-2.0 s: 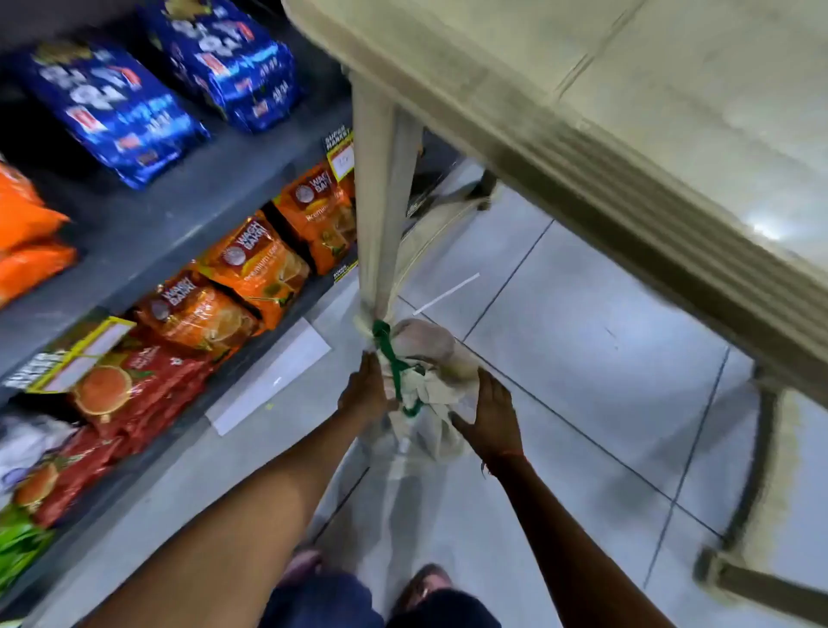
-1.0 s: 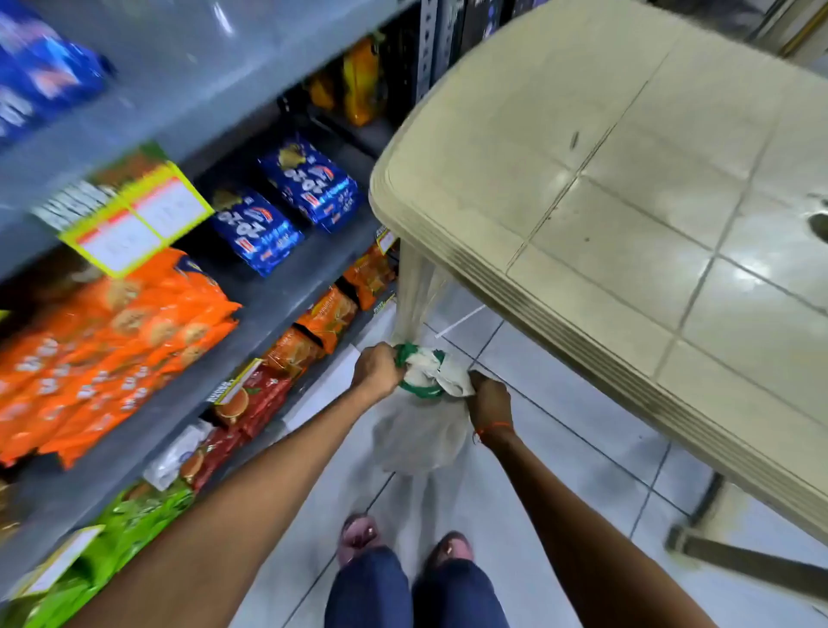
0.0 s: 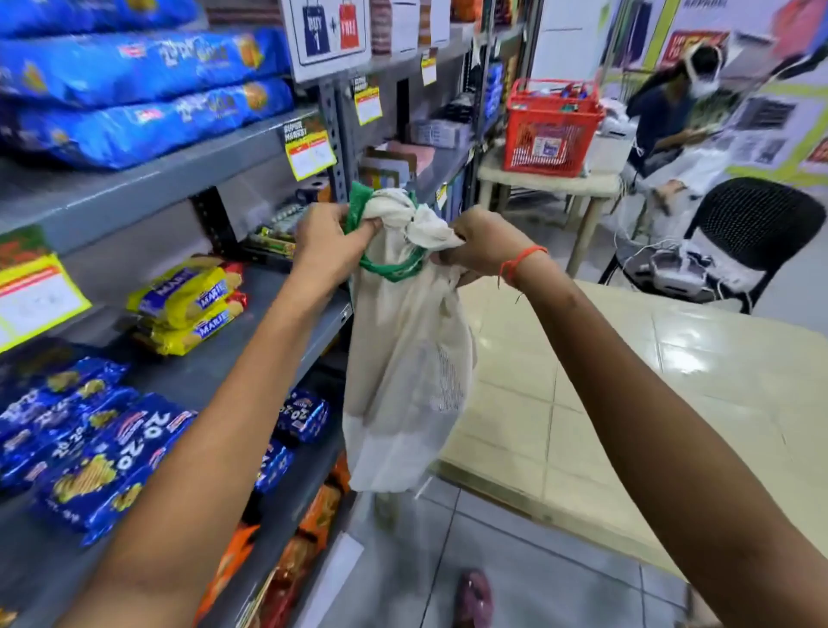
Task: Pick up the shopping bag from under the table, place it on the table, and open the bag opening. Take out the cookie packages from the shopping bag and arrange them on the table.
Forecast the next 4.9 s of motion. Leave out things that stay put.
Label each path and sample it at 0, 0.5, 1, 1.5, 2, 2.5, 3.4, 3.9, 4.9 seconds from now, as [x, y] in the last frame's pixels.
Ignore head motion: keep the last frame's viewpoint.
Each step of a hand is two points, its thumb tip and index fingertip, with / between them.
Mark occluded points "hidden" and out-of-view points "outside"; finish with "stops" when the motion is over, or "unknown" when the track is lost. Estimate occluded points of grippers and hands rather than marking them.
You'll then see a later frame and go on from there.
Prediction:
white cloth bag with green handles: [405, 350] [434, 299] [441, 337] [443, 338] [439, 339] [442, 336] [444, 342] [439, 340] [431, 346]
left hand: [382, 217]/[374, 233] [412, 229]/[405, 240] [433, 331]/[404, 313] [404, 311]/[402, 310] [430, 312]/[425, 308] [432, 319]/[431, 294] [442, 335]/[434, 335] [409, 282]/[409, 272] [401, 339]/[422, 292]
right hand: [438, 259]/[446, 264] [462, 258]/[466, 262] [463, 345]/[466, 318] [490, 314]/[490, 316] [470, 318]/[468, 316] [460, 318]/[460, 303] [465, 345]/[470, 341] [490, 345]/[500, 348] [457, 354]/[475, 317]

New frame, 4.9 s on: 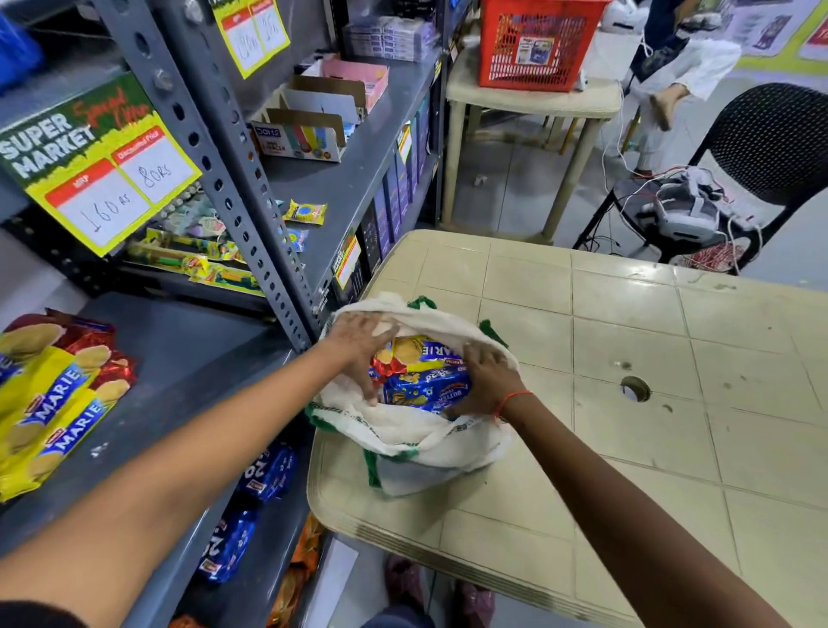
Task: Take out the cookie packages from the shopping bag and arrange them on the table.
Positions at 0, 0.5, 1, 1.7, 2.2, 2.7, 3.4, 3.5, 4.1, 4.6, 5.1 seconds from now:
blue 20-20 cookie package: [427, 387] [463, 399] [474, 385] [577, 388] stops
blue 20-20 cookie package: hidden hidden [417, 405] [417, 405] [431, 403] [433, 403] [613, 381] [652, 397] [672, 409] stops
yellow and red Marie biscuit package: [417, 355] [417, 355] [417, 355] [417, 355] [417, 355] [417, 355] [417, 355] [417, 355] [417, 355] [415, 367] [426, 371]
left hand: [372, 402]/[394, 321] [432, 409]/[438, 377] [462, 404]/[459, 369] [564, 401]/[561, 379] [463, 386]/[449, 363] [453, 408]/[437, 372] [619, 378]/[617, 370] [654, 394]/[652, 383] [594, 382]/[601, 373] [399, 379]/[388, 350] [452, 373]/[446, 384]
right hand: [451, 417]/[469, 350] [459, 443]/[490, 410] [468, 413]/[489, 381] [594, 401]/[591, 393] [492, 381]/[490, 376] [481, 386]/[484, 370] [659, 392]/[651, 384] [690, 403]/[681, 392] [627, 375]/[617, 366] [458, 369]/[456, 344] [437, 346]/[456, 345]

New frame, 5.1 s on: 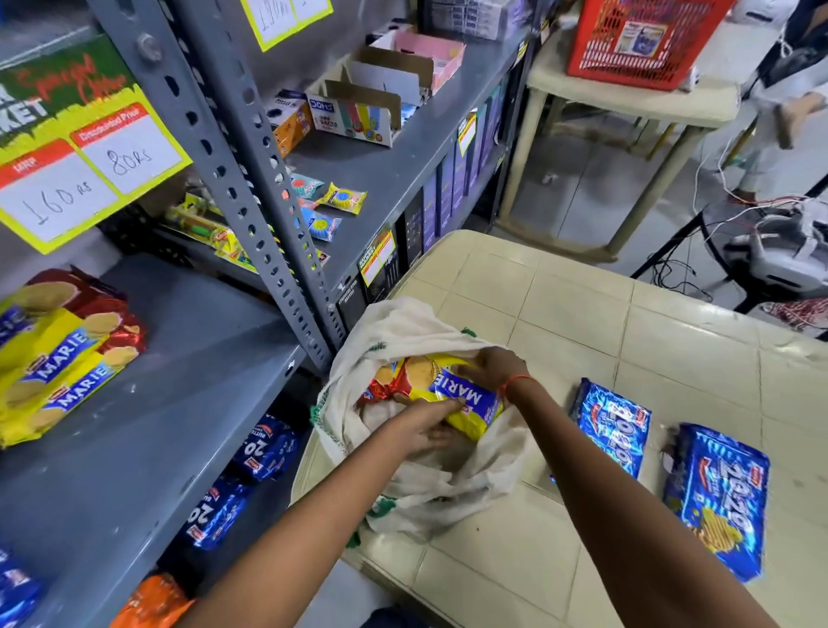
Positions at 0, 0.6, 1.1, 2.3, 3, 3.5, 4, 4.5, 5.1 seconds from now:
yellow and red Marie biscuit package: [440, 388] [454, 391] [651, 478] outside stops
yellow and red Marie biscuit package: hidden [376, 391] [376, 391] [376, 391] [378, 387] [401, 378] [441, 411] [546, 464] outside
left hand: [463, 403]/[455, 414] [469, 385]/[479, 410] [717, 534]/[684, 505] [573, 443]/[583, 434] [354, 397]/[359, 360] [388, 357]/[379, 359] [431, 414]/[451, 422] [581, 479]/[575, 485] outside
right hand: [454, 368]/[476, 369] [474, 372]/[483, 379] [701, 467]/[712, 494] [655, 435]/[651, 462] unknown

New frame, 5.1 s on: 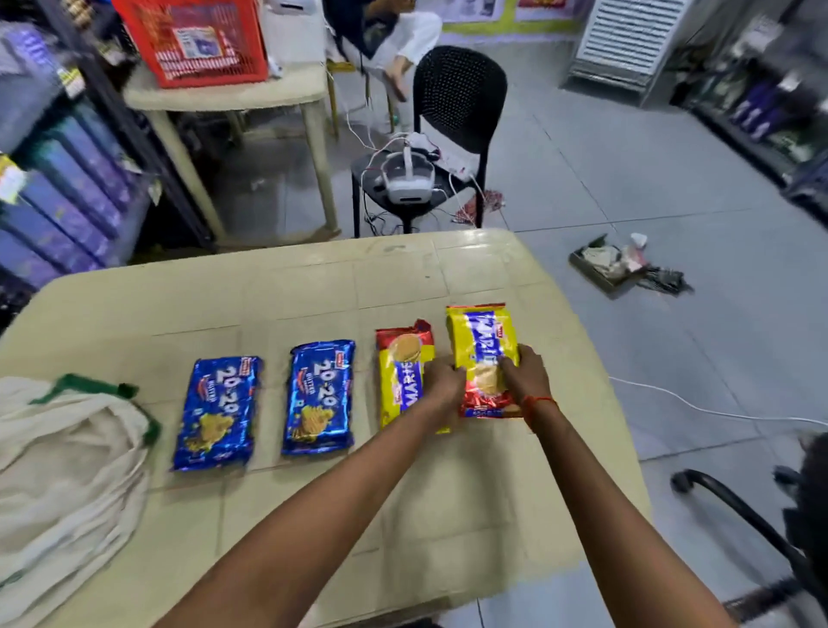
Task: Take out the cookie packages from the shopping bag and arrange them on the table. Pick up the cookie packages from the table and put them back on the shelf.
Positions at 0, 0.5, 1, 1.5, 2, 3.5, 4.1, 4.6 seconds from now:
blue 20-20 cookie package: [217, 412] [217, 412] [217, 412] [217, 412] [217, 412] outside outside outside
blue 20-20 cookie package: [320, 398] [320, 398] [320, 398] [324, 391] [262, 380] outside outside outside
yellow and red Marie biscuit package: [485, 360] [500, 368] [413, 360] [405, 369] stops
left hand: [464, 371]/[468, 369] [496, 395]/[493, 368] [406, 377]/[408, 354] [306, 404]/[300, 384] [231, 407]/[234, 383] outside unknown
right hand: [506, 362]/[511, 354] [512, 371]/[527, 368] [425, 369]/[433, 362] [326, 393]/[333, 377] [269, 402]/[274, 372] outside unknown

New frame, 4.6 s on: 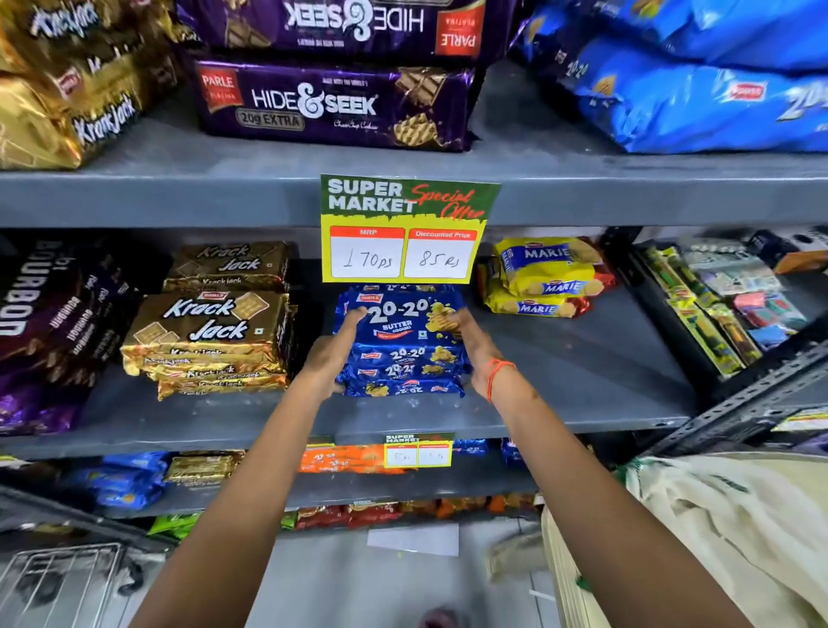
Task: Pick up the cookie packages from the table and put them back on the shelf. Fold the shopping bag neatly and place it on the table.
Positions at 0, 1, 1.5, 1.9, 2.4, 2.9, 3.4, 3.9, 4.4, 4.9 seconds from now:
white cloth bag with green handles: [737, 537] [737, 537] [737, 537] [737, 537] [737, 537] [737, 537] [737, 537] [737, 537] [727, 590] [726, 599]
blue 20-20 cookie package: [404, 355] [387, 352] [387, 352] [387, 352] [387, 352] [387, 352] [387, 352] [387, 352] [387, 352] hidden
yellow and red Marie biscuit package: outside outside outside outside outside [644, 495] [572, 382] [583, 382] stops
yellow and red Marie biscuit package: hidden hidden hidden outside outside [659, 433] [574, 331] [588, 338] stops
left hand: [367, 305]/[357, 335] outside unknown
right hand: [446, 311]/[441, 324] outside unknown

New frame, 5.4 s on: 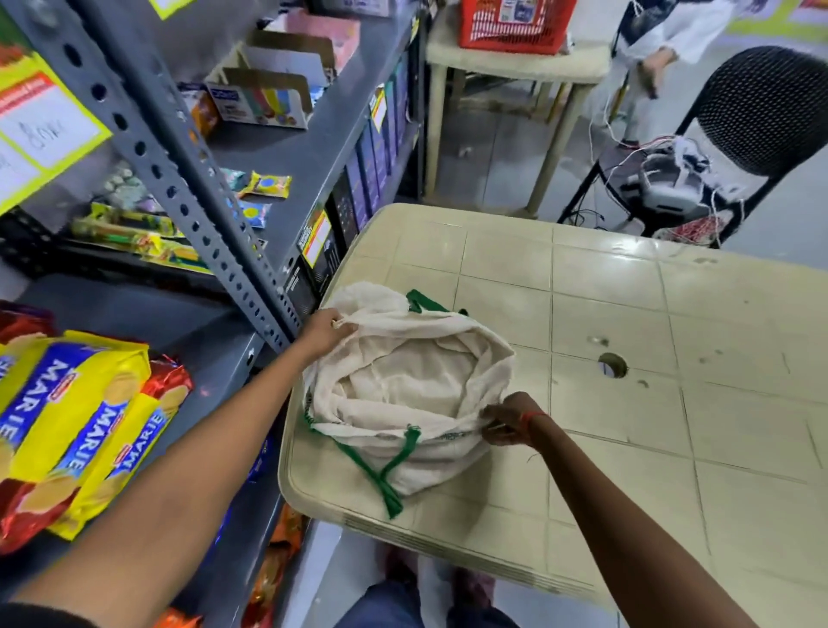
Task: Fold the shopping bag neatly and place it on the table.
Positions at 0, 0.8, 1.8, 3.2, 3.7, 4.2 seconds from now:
white cloth bag with green handles: [408, 392] [425, 379] [469, 298] [496, 391] [480, 370] [484, 368]
left hand: [354, 323]/[342, 331] [330, 299]/[322, 320] [251, 87]/[272, 104] [342, 364]/[346, 376] [357, 300]/[336, 316] [430, 429]/[404, 372]
right hand: [482, 415]/[486, 421] [552, 375]/[547, 378] [758, 200]/[749, 198] [681, 397]/[667, 393] [593, 313]/[604, 315] [523, 386]/[532, 359]

